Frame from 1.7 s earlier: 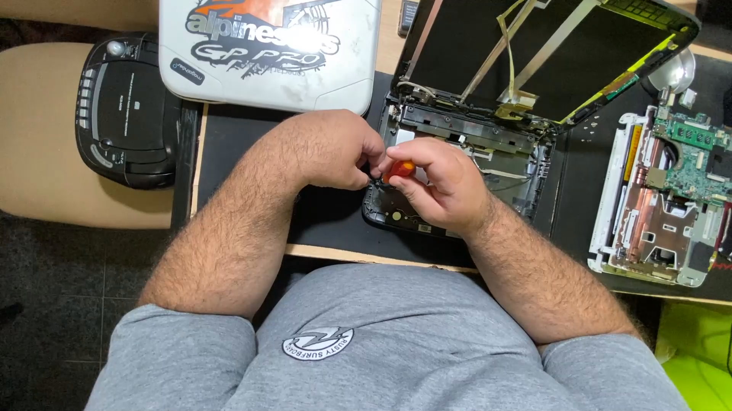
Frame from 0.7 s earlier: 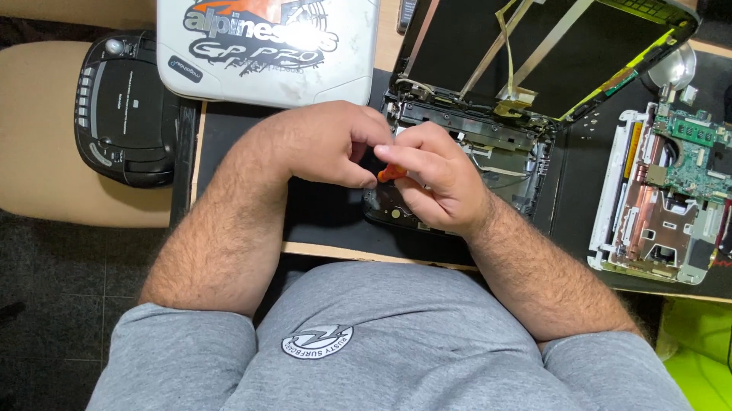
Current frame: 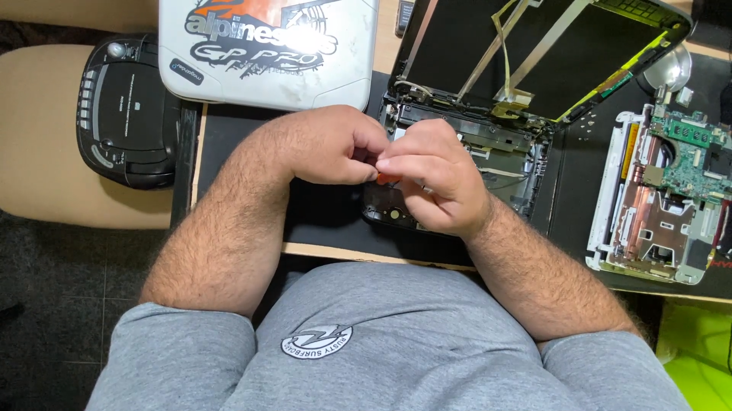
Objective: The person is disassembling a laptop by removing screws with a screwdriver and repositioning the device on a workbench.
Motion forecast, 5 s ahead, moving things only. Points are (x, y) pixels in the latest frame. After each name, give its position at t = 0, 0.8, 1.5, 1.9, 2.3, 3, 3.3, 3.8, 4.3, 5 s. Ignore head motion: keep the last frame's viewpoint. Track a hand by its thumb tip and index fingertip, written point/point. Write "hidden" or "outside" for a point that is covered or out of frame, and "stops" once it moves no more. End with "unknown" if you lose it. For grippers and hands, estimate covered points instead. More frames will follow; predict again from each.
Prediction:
orange-handled screwdriver: (388, 178) (386, 180) (391, 176) (393, 171) (393, 179) (393, 173) (397, 163) (397, 168) (419, 162) (448, 149)
left hand: (381, 176)/(380, 174) (383, 193)/(384, 178) (383, 181)/(382, 176) (381, 179)/(380, 174) (382, 192)/(383, 175) (389, 188)/(377, 175) (382, 177)/(377, 164) (365, 174)/(377, 170) (366, 183)/(372, 184) (376, 181)/(374, 172)
right hand: (395, 174)/(373, 169) (383, 186)/(375, 176) (393, 176)/(372, 162) (391, 173)/(375, 154) (382, 187)/(377, 161) (390, 175)/(373, 156) (394, 168)/(383, 138) (407, 168)/(386, 150) (436, 161)/(418, 147) (463, 150)/(446, 134)

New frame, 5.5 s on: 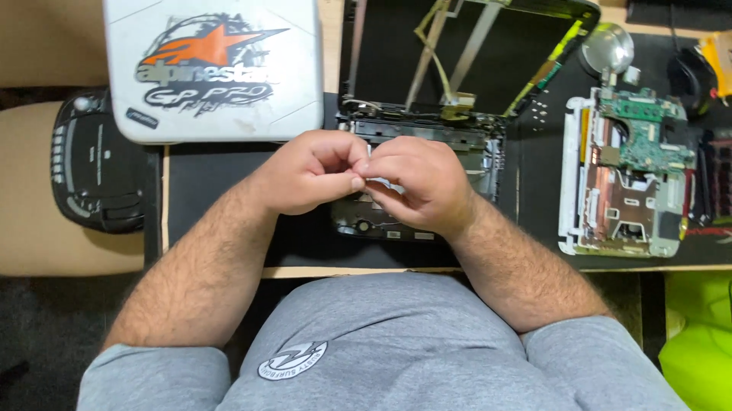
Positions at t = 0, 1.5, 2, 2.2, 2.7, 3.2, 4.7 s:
orange-handled screwdriver: hidden (566, 128) (519, 155) (497, 168) (435, 202) hidden (515, 216)
cooling fan with metal plate: (371, 183) (371, 183) (375, 182) (373, 181) (372, 183) (271, 126) (238, 94)
left hand: (367, 177)/(367, 181) (362, 196)/(360, 167) (351, 209)/(355, 170) (355, 207)/(356, 170) (368, 205)/(365, 171) (268, 146)/(251, 111) (365, 243)/(354, 213)
right hand: (364, 179)/(355, 170) (547, 133)/(551, 128) (484, 178)/(482, 171) (424, 211)/(422, 190) (413, 213)/(416, 190) (465, 234)/(451, 229) (501, 235)/(501, 225)

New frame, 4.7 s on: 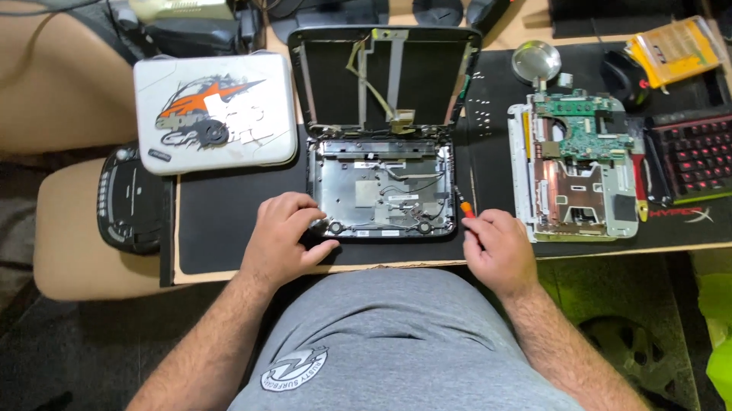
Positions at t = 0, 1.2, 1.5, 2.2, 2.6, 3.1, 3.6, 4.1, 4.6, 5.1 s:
orange-handled screwdriver: (467, 209) (475, 208) (475, 208) (475, 208) (475, 208) (475, 208) (475, 208) (475, 208) (476, 189) (479, 214)
cooling fan with metal plate: (220, 128) (220, 130) (225, 136) (407, 252) (544, 204) (575, 175) stops
left hand: (334, 242)/(322, 216) (225, 152)/(207, 116) (224, 153)/(214, 124) (382, 263)/(368, 252) (387, 255)/(378, 224) (337, 228)/(323, 213) (332, 225)/(320, 204) (324, 220)/(309, 192) (319, 193)/(298, 152) (283, 62)/(260, 21)
right hand: (465, 231)/(463, 221) (463, 235)/(461, 224) (462, 236)/(460, 228) (413, 293)/(412, 237) (510, 230)/(534, 198) (548, 201)/(596, 179) (536, 204)/(567, 176) (462, 224)/(457, 213) (480, 218)/(469, 206) (471, 212)/(476, 190)

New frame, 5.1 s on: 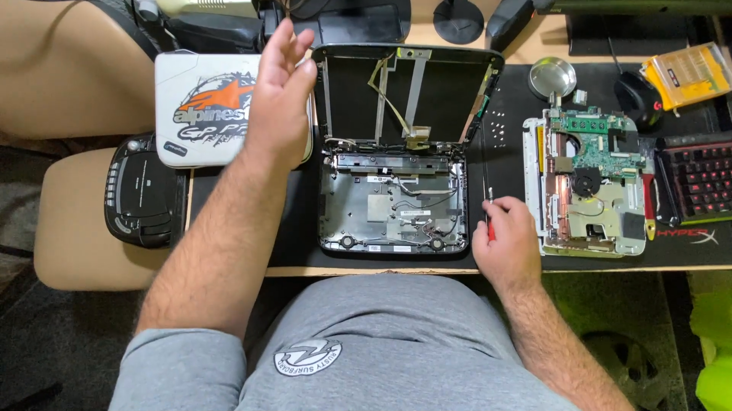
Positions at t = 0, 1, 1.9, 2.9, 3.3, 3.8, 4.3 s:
black laptop: (396, 153) (403, 197) (394, 207) (19, 231) (67, 225) (69, 220) (70, 227)
left hand: (309, 66)/(289, 25) (336, 238)/(343, 228) (337, 227)/(316, 188) (27, 273)/(14, 272) (67, 261)/(69, 265) (75, 262)/(74, 270) (173, 152)/(151, 137)
right hand: (481, 223)/(487, 202) (493, 224)/(491, 204) (449, 235)/(471, 213) (463, 220)/(472, 197) (471, 235)/(479, 212) (473, 231)/(485, 212) (476, 223)/(491, 200)

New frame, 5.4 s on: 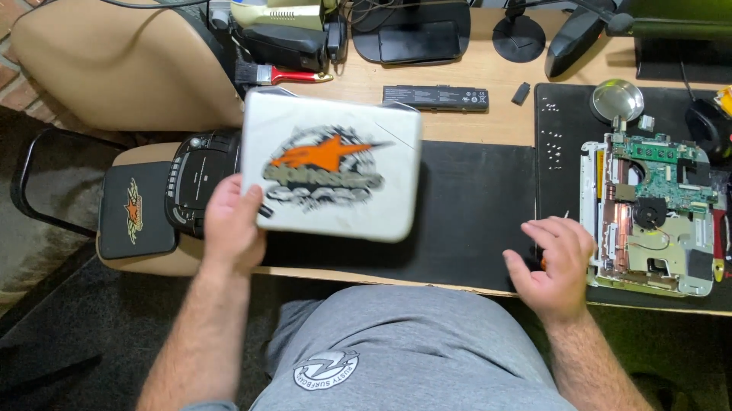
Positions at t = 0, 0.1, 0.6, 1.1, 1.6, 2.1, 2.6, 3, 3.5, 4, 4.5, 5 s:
white laptop with logo sticker: (331, 167) (353, 184) (504, 265) (497, 234) (405, 216) (418, 216) (433, 213) stops
left hand: (256, 186)/(258, 176) (274, 198)/(276, 188) (392, 234)/(410, 231) (414, 271)/(445, 256) (334, 221)/(343, 188) (352, 259)/(348, 223) (382, 262)/(354, 233) (387, 260)/(355, 234) (423, 187)/(426, 163) (431, 191)/(427, 160) (406, 186)/(421, 167) (415, 176)/(422, 170)
right hand: (504, 250)/(523, 226) (500, 259)/(518, 223) (525, 265)/(514, 198) (507, 266)/(528, 216) (456, 208)/(470, 184) (484, 205)/(504, 169) (484, 181)/(504, 152) (459, 187)/(489, 156) (445, 192)/(465, 158) (446, 193)/(455, 161) (451, 192)/(452, 160) (455, 190)/(456, 166)

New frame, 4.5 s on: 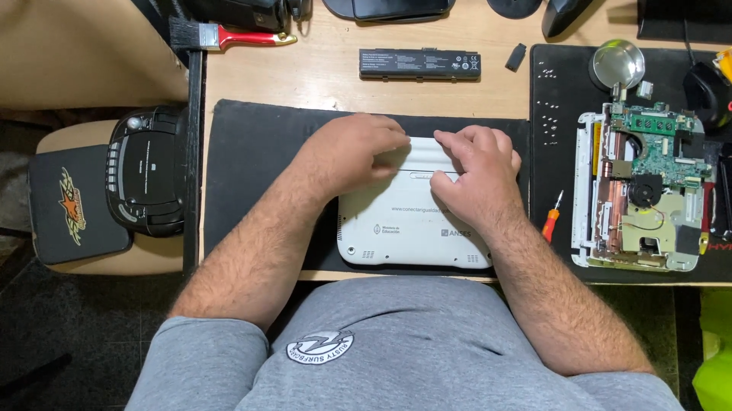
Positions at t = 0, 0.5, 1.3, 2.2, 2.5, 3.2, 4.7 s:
orange-handled screwdriver: (551, 219) (551, 219) hidden hidden hidden (550, 222) (522, 81)
white laptop with logo sticker: (416, 205) (416, 205) (416, 205) (416, 205) (416, 205) (419, 200) (402, 178)
white laptop battery: (424, 152) (429, 150) (408, 104) (396, 42) (399, 41) (413, 41) (413, 41)
left hand: (390, 170)/(406, 147) (399, 157)/(407, 150) (378, 106)/(360, 70) (349, 88)/(343, 74) (349, 90)/(344, 79) (375, 132)/(376, 126) (386, 130)/(387, 115)
right hand: (440, 174)/(440, 136) (443, 171)/(445, 144) (432, 127)/(439, 83) (423, 68)/(420, 24) (426, 78)/(422, 8) (533, 242)/(551, 211) (514, 87)/(530, 69)

